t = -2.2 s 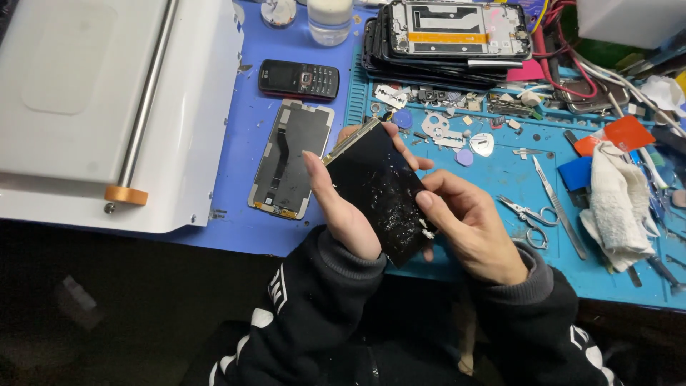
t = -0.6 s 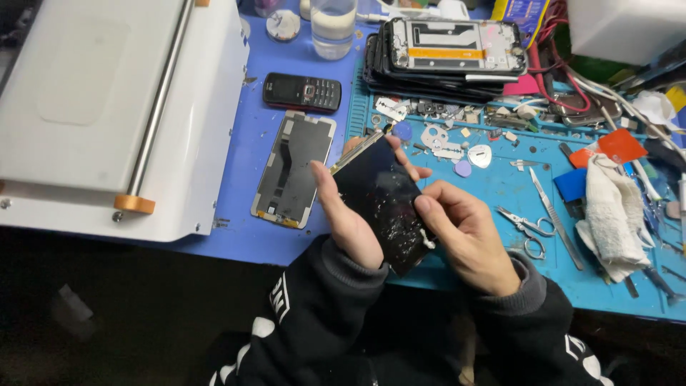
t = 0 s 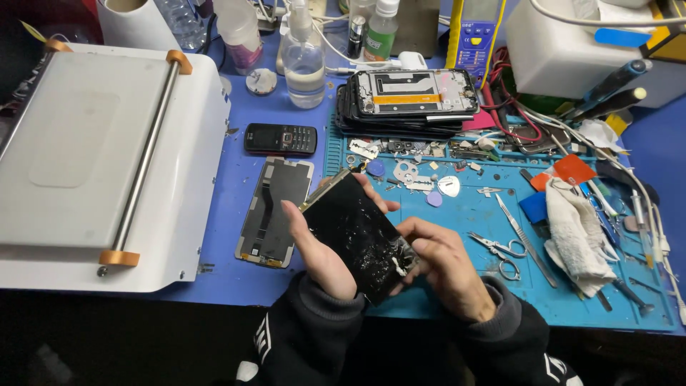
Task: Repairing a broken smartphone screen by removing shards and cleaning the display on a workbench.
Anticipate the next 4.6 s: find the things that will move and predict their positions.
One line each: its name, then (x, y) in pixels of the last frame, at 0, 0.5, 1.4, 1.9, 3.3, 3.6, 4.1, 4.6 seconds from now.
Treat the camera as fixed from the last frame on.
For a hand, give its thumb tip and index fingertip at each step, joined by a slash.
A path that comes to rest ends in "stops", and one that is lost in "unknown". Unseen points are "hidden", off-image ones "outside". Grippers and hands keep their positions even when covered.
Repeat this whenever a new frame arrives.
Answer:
black phone display panel: (359, 236) (355, 239) (355, 240) (358, 238) (360, 218) stops
left hand: (281, 205)/(362, 180) (281, 211)/(352, 183) (282, 208)/(358, 184) (282, 204)/(365, 182) (293, 202)/(386, 186) (303, 209)/(389, 189) (291, 207)/(381, 189) (294, 210)/(379, 188)
right hand: (419, 246)/(389, 240) (393, 243)/(383, 245) (395, 247)/(374, 240) (417, 239)/(384, 239) (432, 212)/(395, 229) (403, 224)/(399, 241) (405, 237)/(393, 233) (399, 232)/(393, 236)

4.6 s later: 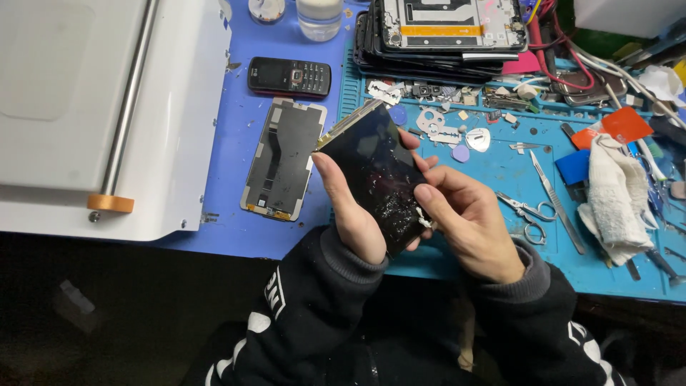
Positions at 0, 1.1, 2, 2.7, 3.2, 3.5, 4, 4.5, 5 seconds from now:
left hand: (305, 161)/(406, 139) (307, 152)/(412, 142) (319, 157)/(412, 144) (314, 153)/(412, 142) (310, 152)/(404, 135) (305, 153)/(404, 141) (306, 151)/(399, 134) (297, 153)/(393, 135) (304, 153)/(394, 131)
right hand: (422, 192)/(414, 196) (459, 192)/(419, 194) (427, 187)/(424, 201) (425, 191)/(416, 201) (445, 195)/(424, 188) (427, 191)/(418, 203) (434, 200)/(422, 200) (425, 193)/(411, 190) (457, 191)/(420, 194)

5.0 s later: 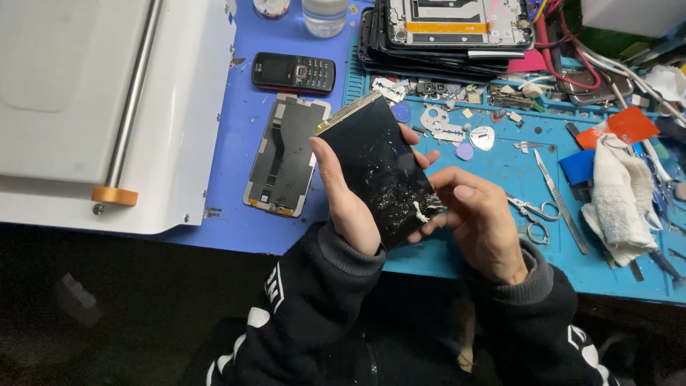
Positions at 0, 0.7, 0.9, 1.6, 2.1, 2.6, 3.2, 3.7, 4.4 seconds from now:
black phone display panel: (378, 170) (373, 171) (381, 174) (384, 173) (367, 167) (370, 168) (373, 167) (365, 170) (367, 169)
left hand: (307, 149)/(398, 127) (298, 154)/(400, 135) (315, 161)/(400, 133) (313, 155)/(411, 139) (288, 153)/(395, 129) (301, 154)/(392, 127) (298, 153)/(390, 127) (292, 160)/(384, 131) (291, 162)/(402, 132)
right hand: (461, 189)/(423, 191) (446, 198)/(423, 190) (432, 176)/(425, 198) (454, 180)/(432, 188) (431, 208)/(418, 192) (425, 188)/(411, 190) (460, 179)/(415, 186) (425, 189)/(414, 196) (430, 184)/(428, 200)

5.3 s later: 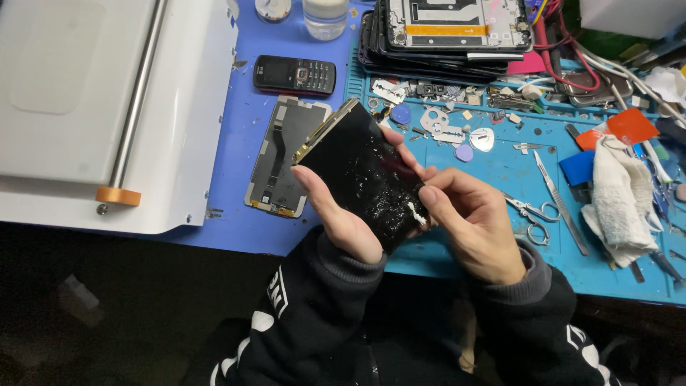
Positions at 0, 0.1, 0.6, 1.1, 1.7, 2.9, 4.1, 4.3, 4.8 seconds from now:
black phone display panel: (363, 175) (362, 174) (374, 176) (361, 171) (363, 171) (349, 167) (355, 165) stops
left hand: (288, 173)/(389, 135) (285, 170)/(388, 133) (301, 184)/(396, 138) (284, 171)/(383, 133) (286, 164)/(386, 128) (269, 158)/(371, 123) (275, 149)/(384, 127) (275, 143)/(382, 123) (276, 141)/(387, 122)
right hand: (425, 196)/(421, 198) (427, 199)/(420, 195) (434, 184)/(429, 201) (429, 207)/(420, 191) (430, 196)/(418, 197) (459, 174)/(438, 182) (430, 202)/(420, 203) (462, 179)/(429, 194) (414, 216)/(412, 222)

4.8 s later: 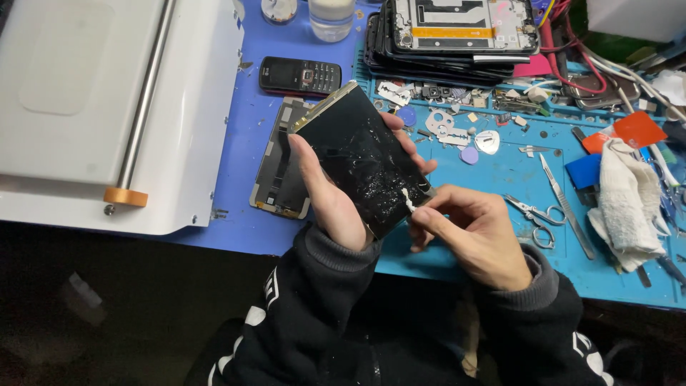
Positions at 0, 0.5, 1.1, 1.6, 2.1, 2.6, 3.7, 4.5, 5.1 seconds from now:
black phone display panel: (360, 161) (364, 161) (365, 158) (372, 166) (381, 174) (372, 170) (366, 158) (345, 151) (361, 157)
left hand: (282, 141)/(393, 121) (288, 147)/(407, 137) (297, 145)/(402, 138) (307, 154)/(412, 143) (324, 155)/(423, 150) (307, 152)/(405, 138) (301, 143)/(400, 132) (277, 144)/(379, 131) (294, 150)/(401, 136)
right hand: (419, 215)/(417, 222) (419, 214)/(425, 218) (421, 221)/(422, 219) (433, 197)/(422, 206) (432, 198)/(423, 213) (434, 206)/(412, 197) (442, 203)/(425, 194) (471, 184)/(435, 193) (430, 194)/(420, 187)

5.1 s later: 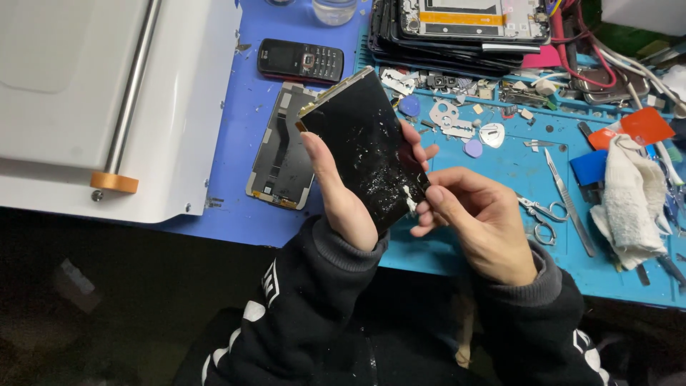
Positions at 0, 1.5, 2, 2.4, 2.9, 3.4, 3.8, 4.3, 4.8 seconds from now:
black phone display panel: (363, 151) (359, 154) (334, 145) (368, 154) (356, 153) (361, 152) (367, 153) (376, 155) (383, 163)
left hand: (294, 143)/(407, 131) (289, 151)/(398, 132) (259, 144)/(350, 111) (303, 163)/(392, 123) (291, 160)/(380, 118) (295, 158)/(389, 120) (301, 161)/(394, 126) (317, 163)/(411, 136) (323, 173)/(411, 132)
right hand: (434, 192)/(423, 184) (434, 191)/(424, 193) (417, 204)/(419, 183) (443, 187)/(426, 176) (440, 184)/(421, 171) (454, 176)/(441, 174) (430, 202)/(424, 180) (439, 187)/(437, 174) (463, 211)/(465, 189)

